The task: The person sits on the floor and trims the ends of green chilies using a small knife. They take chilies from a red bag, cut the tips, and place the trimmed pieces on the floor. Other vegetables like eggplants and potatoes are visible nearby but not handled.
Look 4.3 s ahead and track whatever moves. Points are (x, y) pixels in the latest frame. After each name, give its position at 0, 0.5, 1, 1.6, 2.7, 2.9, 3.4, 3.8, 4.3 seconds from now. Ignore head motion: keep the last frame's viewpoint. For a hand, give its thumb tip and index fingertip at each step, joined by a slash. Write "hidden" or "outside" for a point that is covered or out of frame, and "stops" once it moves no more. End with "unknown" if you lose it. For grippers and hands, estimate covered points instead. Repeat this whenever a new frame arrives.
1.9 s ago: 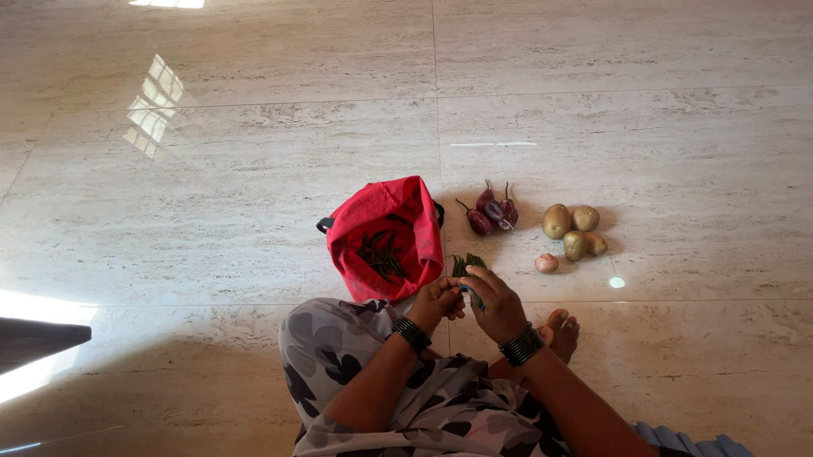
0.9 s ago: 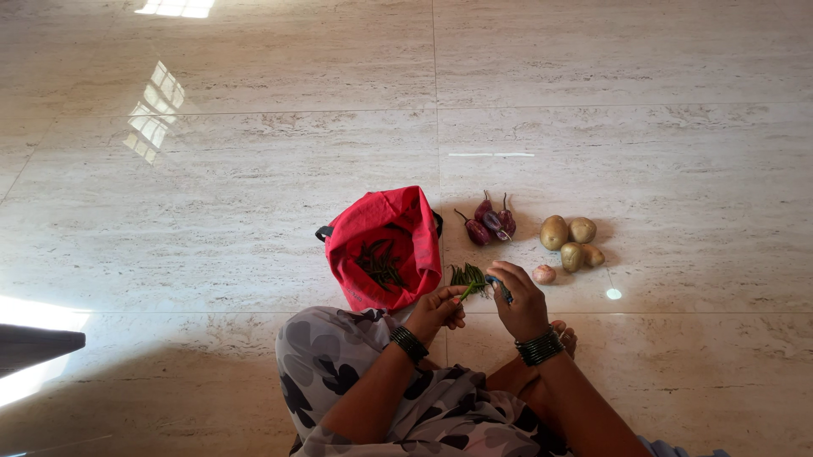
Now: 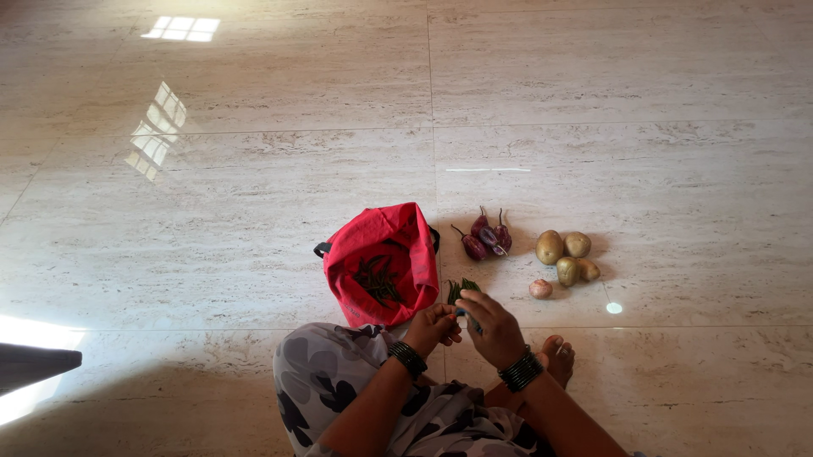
small blue-handled knife: (471, 321) (488, 313) (470, 333) (461, 336) (487, 312) (467, 332) (480, 321) (503, 300) (506, 305)
green chili: (456, 314) (465, 317) (452, 318) (448, 322) (460, 314) (451, 317) (457, 319) (484, 294) (485, 272)
left hand: (453, 315)/(457, 313) (457, 325)/(458, 319) (460, 330)/(458, 326) (458, 330)/(456, 324) (460, 328)/(456, 322) (461, 326)/(457, 319) (459, 323)/(459, 318) (412, 270)/(413, 272) (389, 267)/(387, 263)
right hand: (465, 316)/(460, 298) (482, 310)/(477, 294) (470, 332)/(459, 312) (460, 333)/(453, 312) (481, 311)/(477, 298) (467, 326)/(458, 309) (475, 321)/(468, 308) (498, 297)/(495, 291) (499, 303)/(497, 295)

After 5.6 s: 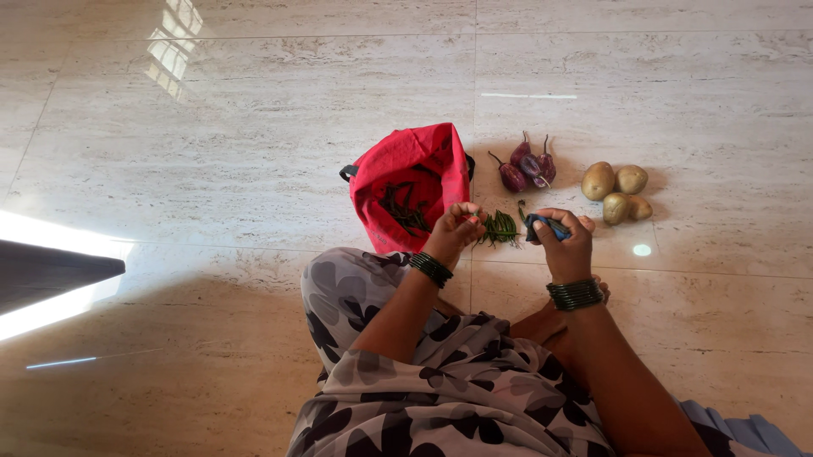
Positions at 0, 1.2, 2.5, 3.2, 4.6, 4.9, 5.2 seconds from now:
small blue-handled knife: (549, 226) (508, 248) (521, 255) (541, 238) (536, 235) (513, 246) (541, 235)
green chili: (474, 218) (494, 228) (497, 237) (498, 226) (506, 231) (495, 233) (508, 230)
left hand: (476, 218)/(475, 210) (489, 231)/(493, 228) (492, 241)/(492, 232) (491, 237)/(495, 230) (491, 235)/(503, 223) stops
right hand: (537, 222)/(538, 216) (505, 248)/(496, 236) (508, 252)/(510, 245) (524, 234)/(529, 225) (527, 229)/(525, 215) (507, 242)/(503, 224) (530, 229)/(529, 214)

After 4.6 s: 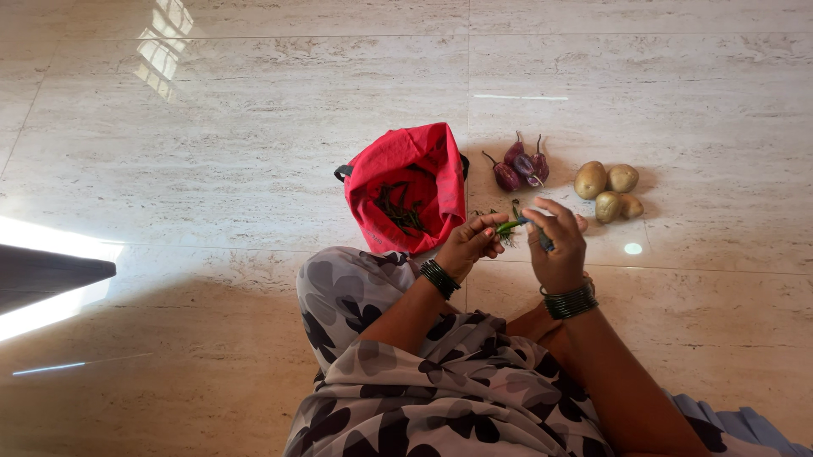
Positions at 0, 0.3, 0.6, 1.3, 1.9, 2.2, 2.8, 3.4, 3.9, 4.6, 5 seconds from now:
small blue-handled knife: (537, 231) (515, 242) (542, 231) (534, 235) (538, 236) (520, 247) (532, 232) (608, 296) hidden hidden hidden
green chili: (507, 227) (496, 229) (508, 226) (505, 229) (495, 238) (501, 252) (513, 234) hidden hidden hidden hidden
left hand: (492, 231)/(504, 220) (491, 233)/(504, 226) (491, 231)/(503, 224) (490, 231)/(500, 227) (496, 245)/(496, 241) (495, 251)/(494, 248) (399, 223)/(404, 209) (323, 246)/(352, 230) (437, 285)/(433, 221) (408, 307)/(402, 268) (291, 450)/(327, 438)
right hand: (529, 225)/(527, 211) (509, 237)/(505, 220) (532, 225)/(531, 210) (522, 231)/(520, 215) (527, 235)/(526, 222) (508, 245)/(507, 236) (524, 226)/(524, 223) (590, 281)/(595, 294) (550, 319)/(572, 344) (507, 332)/(503, 324) (480, 288)/(480, 285)

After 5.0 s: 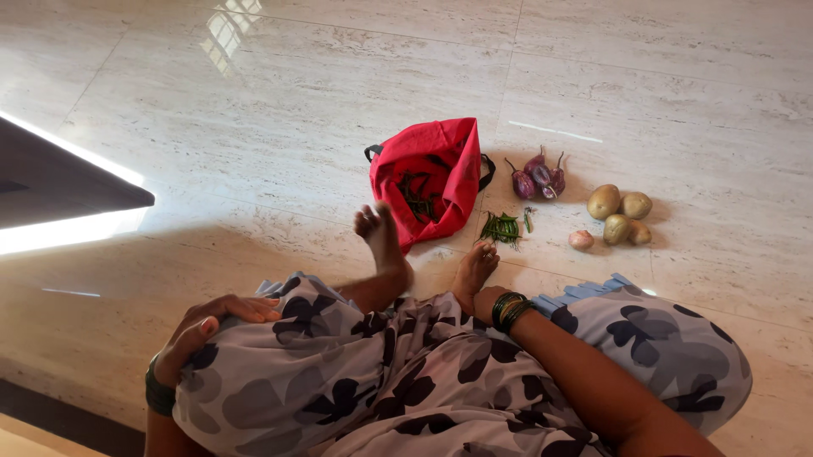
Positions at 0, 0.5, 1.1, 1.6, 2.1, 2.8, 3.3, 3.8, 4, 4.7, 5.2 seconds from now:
small blue-handled knife: hidden hidden hidden (496, 295) (497, 292) (499, 288) (519, 264) (519, 257) (531, 252) (532, 250) (507, 262)
green chili: hidden hidden hidden hidden hidden hidden (436, 202) (520, 240) (518, 261) (514, 256) (507, 251)
left hand: (266, 323)/(297, 332) (396, 244)/(394, 239) (447, 307)/(427, 302) (403, 218)/(405, 214) (415, 205)/(409, 202) (396, 204)/(396, 202) (438, 213)/(435, 208) (505, 262)/(514, 248) (509, 268)/(520, 253) (501, 263)/(514, 250) (494, 259)/(506, 252)
right hand: (468, 276)/(469, 275) (466, 274)/(472, 273) (474, 321)/(474, 319) (495, 298)/(490, 288) (494, 295)/(489, 284) (495, 289)/(491, 279) (514, 264)/(514, 255) (513, 253)/(513, 242) (526, 247)/(529, 237) (528, 245)/(529, 234) (506, 258)/(503, 243)

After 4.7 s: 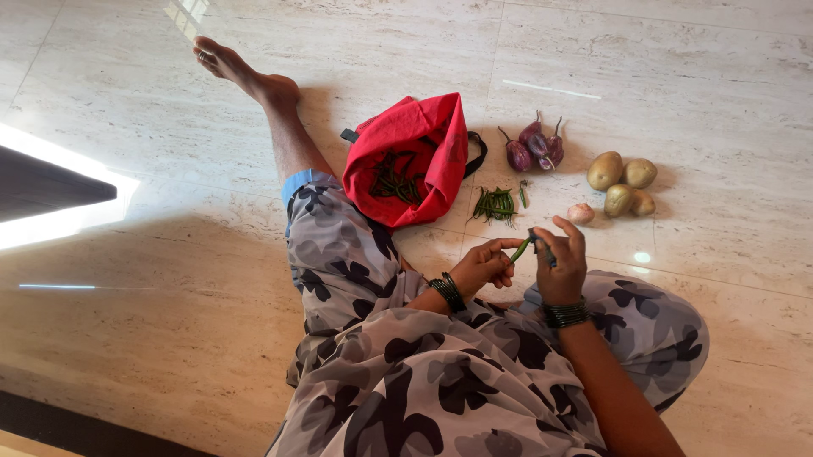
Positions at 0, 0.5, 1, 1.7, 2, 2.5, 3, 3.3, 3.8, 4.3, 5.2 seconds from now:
small blue-handled knife: (542, 248) (515, 263) (518, 261) (504, 266) (523, 256) (521, 259) (508, 267) (528, 256) (506, 268) (535, 254) (532, 253)
green chili: (520, 250) (511, 243) (504, 251) (504, 244) (503, 255) (500, 259) (505, 241) (507, 258) (490, 258) (498, 253) (499, 251)
left hand: (506, 260)/(519, 243) (497, 254)/(510, 243) (494, 256)/(506, 245) (488, 255)/(500, 248) (490, 258)/(502, 253) (496, 269)/(498, 260) (493, 260)/(498, 243) (497, 268)/(507, 256) (489, 265)/(497, 256) stops
right hand: (537, 241)/(538, 229) (513, 258)/(509, 242) (515, 252)/(513, 239) (506, 264)/(498, 246) (517, 253)/(512, 237) (515, 255)/(513, 243) (504, 262)/(501, 247) (525, 252)/(520, 238) (504, 266)/(498, 250) (532, 252)/(529, 239) (530, 252)/(526, 235)

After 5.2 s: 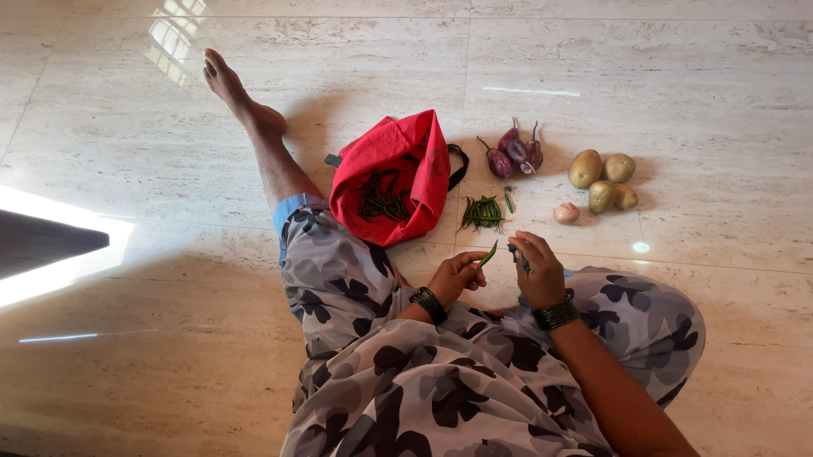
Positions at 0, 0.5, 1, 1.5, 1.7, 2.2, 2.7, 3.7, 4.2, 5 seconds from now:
small blue-handled knife: (518, 255) (498, 269) (511, 263) (506, 271) (495, 274) (517, 259) (505, 264) (571, 241) (562, 238) (557, 241)
green chili: (488, 255) (481, 265) (490, 267) (482, 262) (481, 265) (486, 256) (487, 263) (477, 198) hidden hidden
left hand: (477, 265)/(488, 258) (476, 267)/(487, 261) (489, 276)/(488, 266) (481, 271)/(478, 263) (484, 273)/(485, 264) (481, 268)/(483, 263) (482, 272)/(485, 265) (476, 203)/(471, 197) (399, 169)/(394, 166) (380, 179)/(376, 172)
right hand: (517, 254)/(511, 238) (498, 268)/(489, 250) (506, 262)/(504, 252) (498, 265)/(494, 251) (490, 271)/(484, 256) (513, 256)/(508, 242) (503, 263)/(497, 248) (565, 240)/(564, 224) (554, 236)/(554, 221) (548, 241)/(547, 225)

